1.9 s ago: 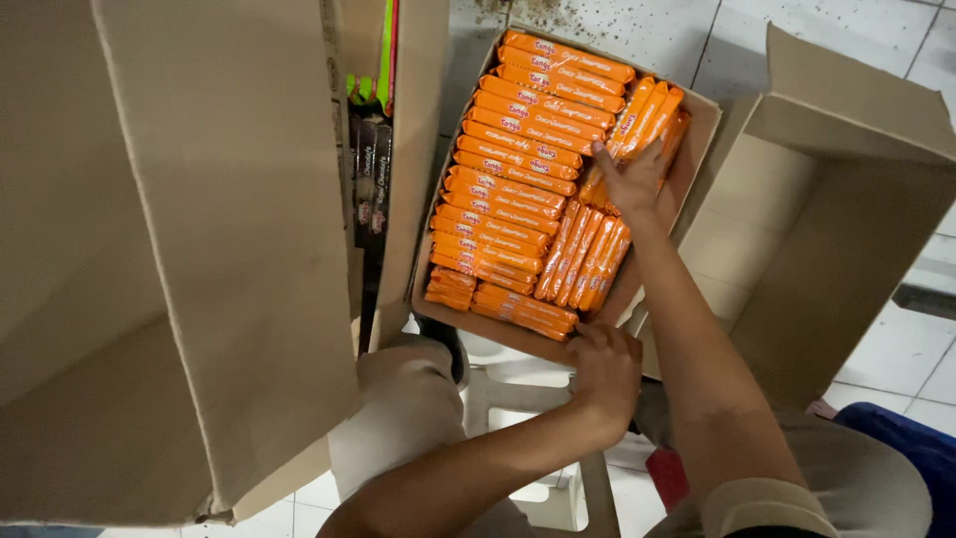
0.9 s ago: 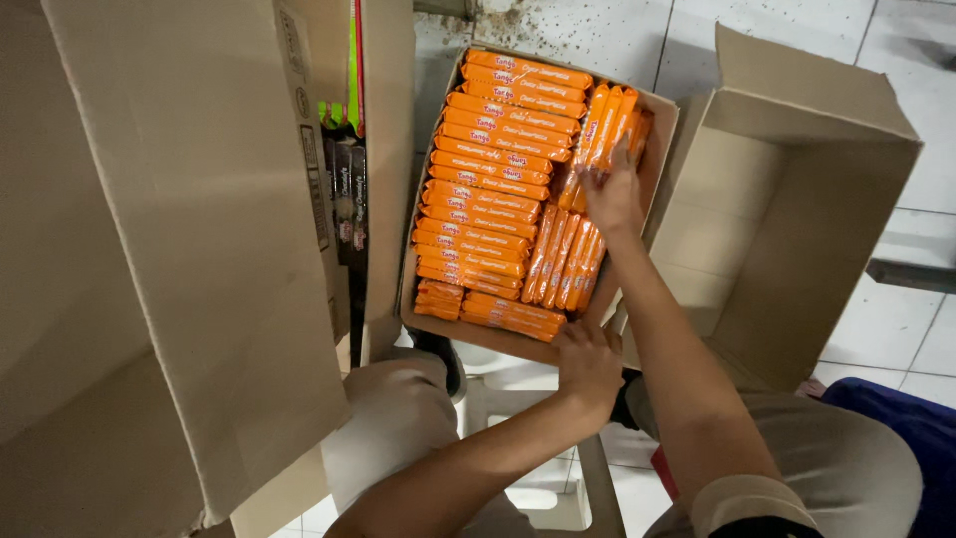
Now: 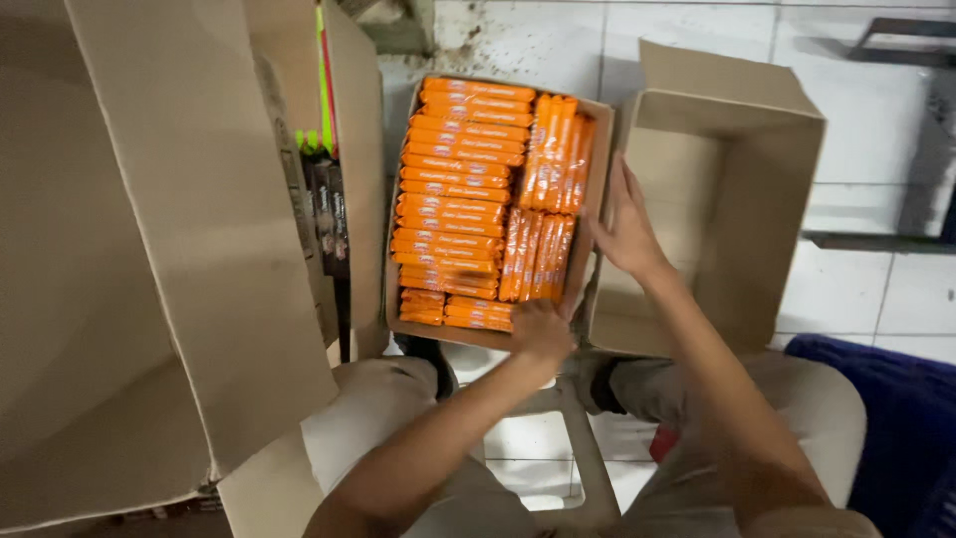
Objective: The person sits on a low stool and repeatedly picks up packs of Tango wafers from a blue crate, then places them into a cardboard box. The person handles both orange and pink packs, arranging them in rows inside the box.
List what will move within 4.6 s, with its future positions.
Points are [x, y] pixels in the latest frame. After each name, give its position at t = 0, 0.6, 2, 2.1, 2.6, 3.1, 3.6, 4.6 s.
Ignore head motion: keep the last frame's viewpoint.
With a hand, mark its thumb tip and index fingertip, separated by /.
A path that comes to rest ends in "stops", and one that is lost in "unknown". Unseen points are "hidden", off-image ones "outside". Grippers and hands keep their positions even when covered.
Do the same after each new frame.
stack of orange Tango wafer packs: hidden outside outside outside outside outside [556, 503] [578, 239]
left hand: [574, 345]/[556, 309] [712, 414]/[705, 385] [739, 496]/[753, 447] [725, 484]/[735, 436] [696, 432]/[697, 399] outside/[673, 456] outside/[439, 471] [570, 375]/[569, 318]
right hand: [578, 202]/[616, 148] [829, 384]/[891, 353] outside outside outside outside outside [560, 253]/[589, 256]

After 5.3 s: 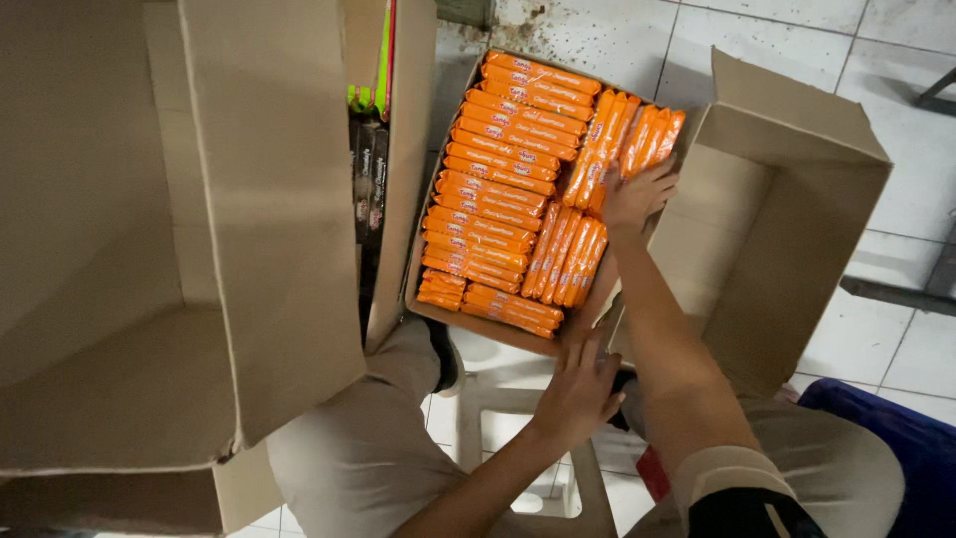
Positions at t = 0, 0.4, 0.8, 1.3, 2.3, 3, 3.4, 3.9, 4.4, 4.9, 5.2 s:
stack of orange Tango wafer packs: [648, 149] [641, 148] [623, 159] stops
stack of orange Tango wafer packs: outside outside outside outside outside outside outside outside outside outside [631, 418]
left hand: [623, 394]/[615, 362] [630, 395]/[612, 369] [633, 404]/[613, 371] [634, 415]/[639, 389] outside/[808, 511] outside outside outside outside outside/[676, 488] [531, 448]/[517, 379]
right hand: [614, 156]/[670, 158] [597, 168]/[638, 135] [644, 193]/[678, 155] outside outside outside outside outside outside outside [794, 501]/[928, 379]

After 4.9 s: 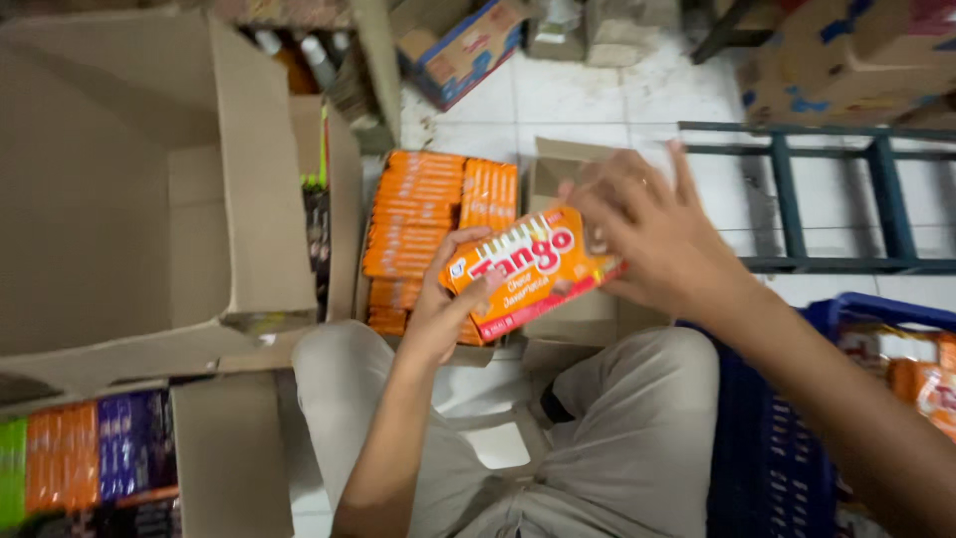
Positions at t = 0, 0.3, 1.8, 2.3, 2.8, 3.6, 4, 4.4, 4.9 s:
stack of orange Tango wafer packs: [533, 269] [459, 212] [487, 266] [490, 275] stops
stack of yellow-white Tango wafer packs: outside outside outside outside outside outside outside outside [884, 495]
left hand: [493, 277]/[482, 230] [416, 258]/[408, 240] [509, 278]/[476, 274] [488, 296]/[473, 290] [503, 299]/[482, 272] [877, 504]/[911, 435] outside outside [841, 437]/[785, 380]
right hand: [595, 281]/[577, 198] [527, 205]/[555, 137] [524, 299]/[524, 304] [518, 305]/[521, 309] [541, 301]/[543, 301] outside outside outside outside

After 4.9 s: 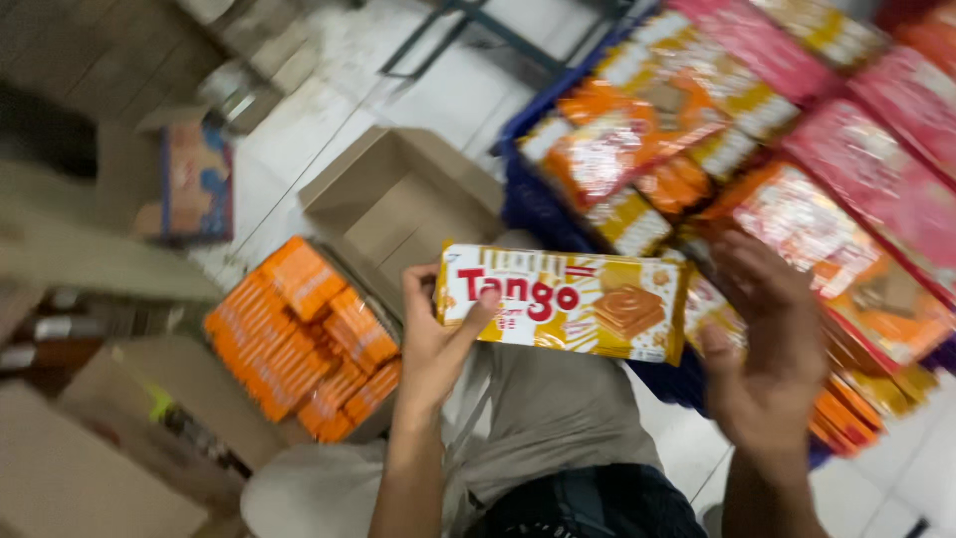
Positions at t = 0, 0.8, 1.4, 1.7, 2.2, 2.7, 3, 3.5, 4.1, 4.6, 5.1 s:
stack of yellow-white Tango wafer packs: [562, 302] [307, 442] [307, 379] [312, 345] [328, 333] [331, 340] [344, 340] stops
left hand: [494, 296]/[453, 278] [308, 468]/[309, 422] [332, 373]/[301, 393] [344, 350]/[314, 363] [350, 330]/[317, 345] [352, 353]/[326, 366] [363, 355]/[350, 367] [266, 370]/[234, 392] [280, 360]/[241, 382] [257, 356]/[235, 362] [275, 379]/[263, 389]
right hand: [721, 330]/[747, 259] [342, 370]/[325, 348] [344, 315]/[351, 307] [366, 298]/[369, 297] [375, 297]/[377, 296] [371, 300]/[377, 300] [367, 306]/[375, 306] [365, 315]/[375, 318] [361, 318]/[376, 321] [366, 336]/[371, 334] [373, 337]/[374, 333]

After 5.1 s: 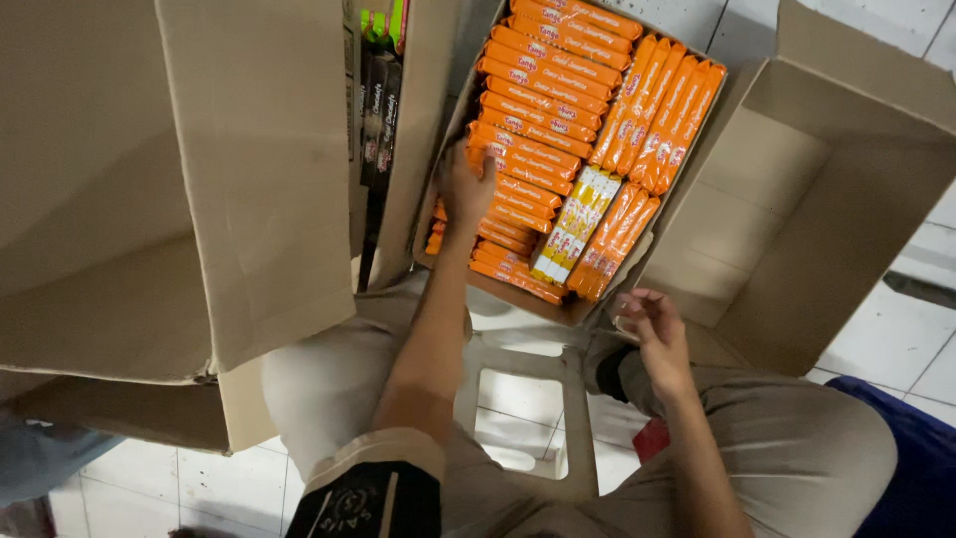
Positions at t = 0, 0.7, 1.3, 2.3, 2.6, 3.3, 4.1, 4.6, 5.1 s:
left hand: [491, 152]/[468, 139] [521, 78]/[485, 46] [463, 129]/[431, 116] [446, 206]/[448, 200] [454, 191]/[434, 190] outside/[899, 502] outside outside outside
right hand: [634, 303]/[633, 290] [640, 304]/[638, 295] [639, 307]/[635, 293] [646, 304]/[644, 290] [657, 309]/[657, 295] outside outside outside outside

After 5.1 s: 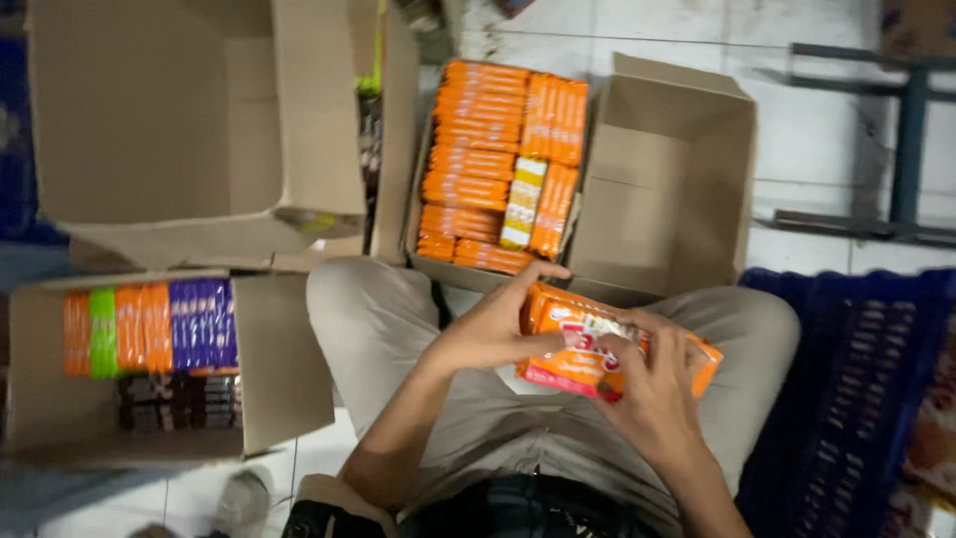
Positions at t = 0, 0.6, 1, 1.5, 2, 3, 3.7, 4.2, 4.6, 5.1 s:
stack of orange Tango wafer packs: [612, 347] [460, 290] [444, 226] [447, 224] [494, 212] [454, 217] stops
left hand: [574, 341]/[571, 282] [436, 288]/[452, 238] [439, 252]/[411, 227] [456, 255]/[426, 237] [488, 252]/[468, 220] [489, 244]/[480, 232] [783, 461]/[811, 435] [738, 419]/[761, 395] [683, 369]/[698, 353] [697, 387]/[721, 347]
right hand: [585, 389]/[605, 340] [485, 315]/[477, 275] [471, 259]/[471, 220] [460, 246]/[458, 209] [496, 234]/[496, 197] [688, 320]/[732, 292] outside outside outside outside

